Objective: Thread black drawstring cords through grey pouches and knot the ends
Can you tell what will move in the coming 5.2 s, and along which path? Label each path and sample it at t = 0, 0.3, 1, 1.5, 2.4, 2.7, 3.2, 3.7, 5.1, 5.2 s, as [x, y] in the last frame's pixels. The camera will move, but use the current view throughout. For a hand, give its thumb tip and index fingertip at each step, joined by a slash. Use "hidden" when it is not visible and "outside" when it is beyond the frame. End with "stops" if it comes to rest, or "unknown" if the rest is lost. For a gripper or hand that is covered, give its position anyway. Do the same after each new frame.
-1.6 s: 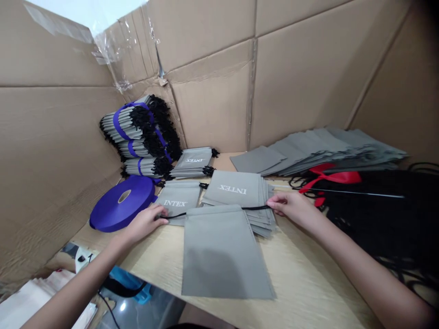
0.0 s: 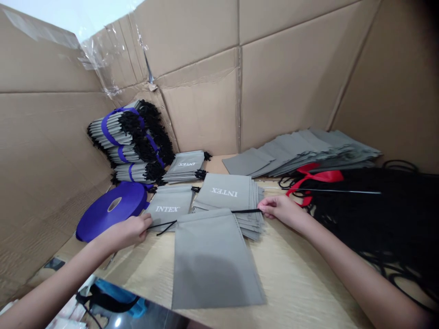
grey pouch with black drawstring: [213, 257] [214, 256] [220, 258] [220, 260] [221, 260] [220, 262] [222, 266] [216, 263] [220, 237] [217, 237]
left hand: [142, 229]/[147, 232] [151, 235]/[150, 229] [157, 233]/[157, 236] [148, 233]/[147, 239] [153, 237]/[153, 237] [151, 235]/[150, 238] [139, 242]/[150, 244] unknown
right hand: [257, 208]/[262, 212] [256, 208]/[262, 212] [254, 207]/[263, 212] [253, 206]/[260, 210] [256, 208]/[261, 211] [255, 206]/[263, 211] [257, 208]/[262, 213] [259, 198]/[257, 202] [245, 202]/[247, 208] [246, 205]/[249, 209]

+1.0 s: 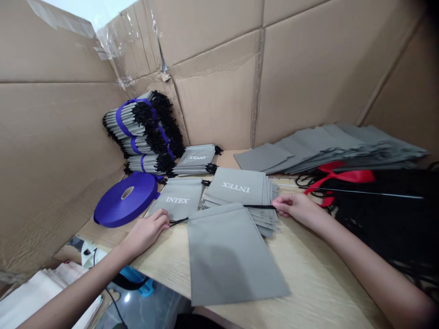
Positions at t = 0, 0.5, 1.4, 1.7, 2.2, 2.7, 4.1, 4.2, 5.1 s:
grey pouch with black drawstring: [230, 253] [230, 255] [231, 255] [230, 257] [232, 261] [226, 258] [231, 233] [228, 232] [242, 236]
left hand: [168, 224]/[168, 226] [159, 223]/[158, 228] [164, 227]/[164, 226] [162, 225]/[161, 228] [151, 230]/[161, 233] unknown
right hand: [268, 205]/[277, 211] [267, 204]/[274, 209] [270, 206]/[276, 210] [270, 204]/[278, 210] [272, 206]/[277, 211] [275, 196]/[272, 200] [261, 198]/[262, 206] [262, 202]/[264, 206] [262, 200]/[268, 197]

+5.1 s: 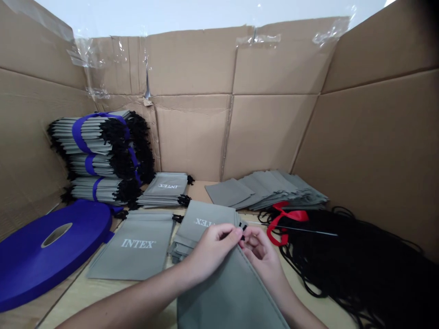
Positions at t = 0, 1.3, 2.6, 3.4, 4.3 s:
grey pouch with black drawstring: [223, 297] [242, 325] [251, 328] outside outside
left hand: [244, 229]/[242, 248] [243, 261]/[242, 245] [247, 244]/[238, 240] [241, 250]/[244, 248] [245, 246]/[235, 240]
right hand: [241, 245]/[244, 239] [250, 263]/[244, 267] [247, 238]/[242, 239] [245, 240]/[248, 251] [247, 240]/[246, 246]

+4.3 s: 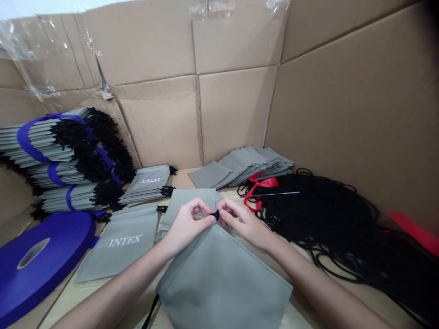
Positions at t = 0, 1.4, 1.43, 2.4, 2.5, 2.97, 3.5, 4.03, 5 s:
grey pouch with black drawstring: [221, 283] [214, 285] [214, 285] [210, 281] [210, 282] [206, 282] [196, 279] [194, 278] [193, 272]
left hand: [217, 218]/[209, 215] [219, 221]/[213, 224] [218, 220]/[213, 224] [216, 216]/[220, 218] [218, 216]/[219, 219] [220, 217]/[208, 226] [226, 224]/[221, 232] [222, 219]/[210, 230] [220, 215]/[215, 225]
right hand: [219, 212]/[220, 217] [218, 209]/[228, 220] [218, 209]/[228, 220] [226, 201]/[235, 216] [231, 198]/[233, 213] [214, 220]/[218, 230] [235, 207]/[230, 224] [221, 217]/[229, 235] [226, 200]/[232, 221]

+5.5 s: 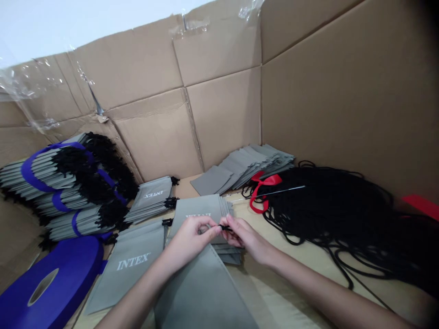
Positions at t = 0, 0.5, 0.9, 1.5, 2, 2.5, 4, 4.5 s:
grey pouch with black drawstring: [202, 296] [210, 289] [212, 286] [107, 293] [139, 276] [182, 289] [179, 290] [187, 287]
left hand: [223, 228]/[223, 236] [225, 227]/[218, 238] [226, 226]/[217, 236] [157, 188]/[160, 208] [138, 181]/[147, 188] [204, 226]/[211, 221] [216, 229]/[216, 237] [218, 221]/[219, 233]
right hand: [224, 215]/[225, 234] [226, 211]/[240, 227] [230, 206]/[250, 220] [215, 224]/[201, 226] [205, 248]/[208, 270] [212, 230]/[215, 246] [232, 206]/[238, 212] [219, 221]/[215, 234]

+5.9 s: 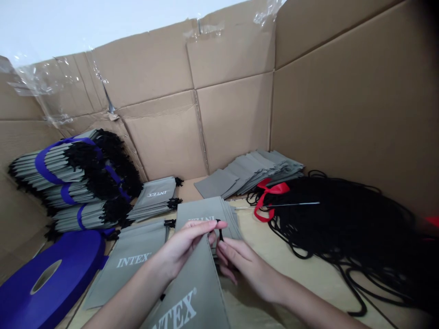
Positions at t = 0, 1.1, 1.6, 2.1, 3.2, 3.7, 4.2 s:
grey pouch with black drawstring: [189, 297] [213, 307] [218, 302] [222, 301] [240, 299] [228, 304] [234, 299]
left hand: [216, 222]/[225, 227] [221, 234]/[216, 250] [218, 221]/[215, 241] [221, 222]/[217, 242] [227, 244]/[224, 230] [231, 263]/[231, 249] [220, 237]/[216, 239]
right hand: [219, 239]/[226, 263] [233, 215]/[226, 236] [218, 240]/[222, 231] [220, 241]/[221, 232] [237, 242]/[228, 241] [235, 257]/[230, 262] [225, 234]/[224, 232]

